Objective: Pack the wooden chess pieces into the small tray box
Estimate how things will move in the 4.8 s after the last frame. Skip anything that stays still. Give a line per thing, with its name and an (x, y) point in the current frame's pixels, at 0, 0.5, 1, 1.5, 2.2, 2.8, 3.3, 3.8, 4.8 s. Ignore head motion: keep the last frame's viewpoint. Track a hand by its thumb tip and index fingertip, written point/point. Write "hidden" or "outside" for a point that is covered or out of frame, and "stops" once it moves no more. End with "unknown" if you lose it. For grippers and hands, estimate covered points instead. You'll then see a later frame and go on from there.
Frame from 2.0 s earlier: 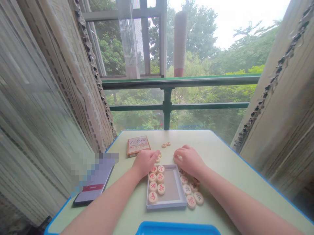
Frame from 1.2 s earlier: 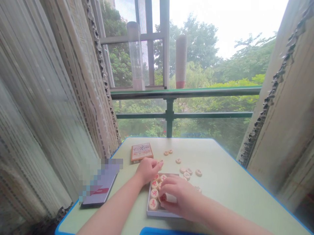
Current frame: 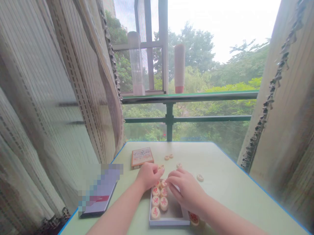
round wooden chess piece with red character: hidden hidden hidden (186, 194) (186, 187) (173, 210) (171, 215) (164, 216) (164, 215)
right hand: (169, 183)/(167, 188) (167, 189)/(166, 194) (175, 177)/(172, 181) (187, 195)/(191, 193) (186, 186)/(189, 185) (180, 205)/(178, 204) (179, 209)/(175, 213) (170, 209)/(174, 213) (163, 204)/(163, 207)

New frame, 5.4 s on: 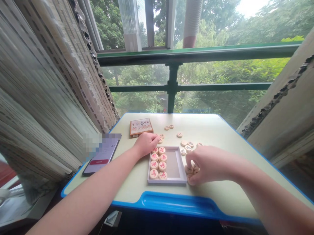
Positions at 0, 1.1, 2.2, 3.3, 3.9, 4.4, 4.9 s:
round wooden chess piece with red character: (190, 178) (173, 167) (164, 174) stops
right hand: (195, 179)/(191, 169) (173, 166)/(168, 164) (173, 174)/(162, 173) (171, 174)/(164, 176) (167, 161)/(163, 162) (166, 162)/(162, 162) (165, 164)/(161, 168)

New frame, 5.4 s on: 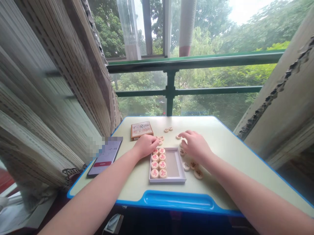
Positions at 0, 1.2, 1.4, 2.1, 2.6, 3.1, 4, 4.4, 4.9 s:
round wooden chess piece with dark character: (198, 174) (200, 175) (195, 165) hidden hidden hidden hidden hidden hidden
left hand: (158, 140)/(152, 147) (158, 140)/(152, 147) (157, 137)/(151, 144) stops
right hand: (183, 140)/(178, 137) (189, 180)/(179, 147) (196, 180)/(181, 147) (186, 159)/(177, 142) (180, 137)/(178, 138) (181, 139)/(176, 135) (178, 144)/(175, 144) (178, 142)/(176, 142) (180, 138)/(177, 140)

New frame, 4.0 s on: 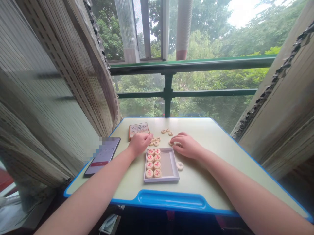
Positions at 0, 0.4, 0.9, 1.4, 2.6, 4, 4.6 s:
round wooden chess piece with black character: hidden hidden hidden (174, 142) (169, 152) stops
right hand: (173, 144)/(170, 144) (173, 142)/(172, 142) (176, 138)/(173, 140) (176, 140)/(175, 140) (170, 153)/(167, 153) (171, 150)/(169, 150) (181, 135)/(177, 135)

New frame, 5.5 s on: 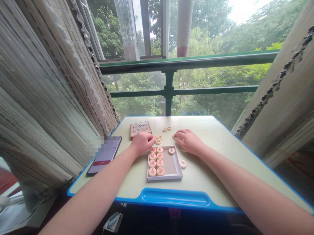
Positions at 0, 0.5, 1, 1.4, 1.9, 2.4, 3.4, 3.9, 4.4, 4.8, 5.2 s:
right hand: (176, 138)/(174, 137) (185, 136)/(180, 137) (192, 138)/(187, 139) (176, 139)/(180, 140) (177, 141)/(174, 139) (177, 141)/(171, 139) (180, 142)/(186, 143) (185, 142)/(184, 140) (190, 152)/(184, 147) (185, 143)/(182, 143) (183, 138)/(186, 143)

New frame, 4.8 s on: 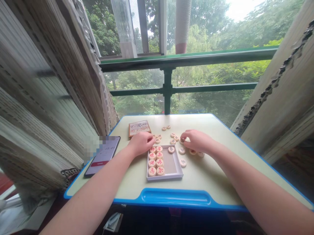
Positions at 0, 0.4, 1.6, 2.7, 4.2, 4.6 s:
right hand: (184, 142)/(182, 141) (183, 136)/(186, 141) (189, 142)/(184, 142) (191, 146)/(185, 143) (191, 137)/(187, 136) (192, 136)/(190, 134)

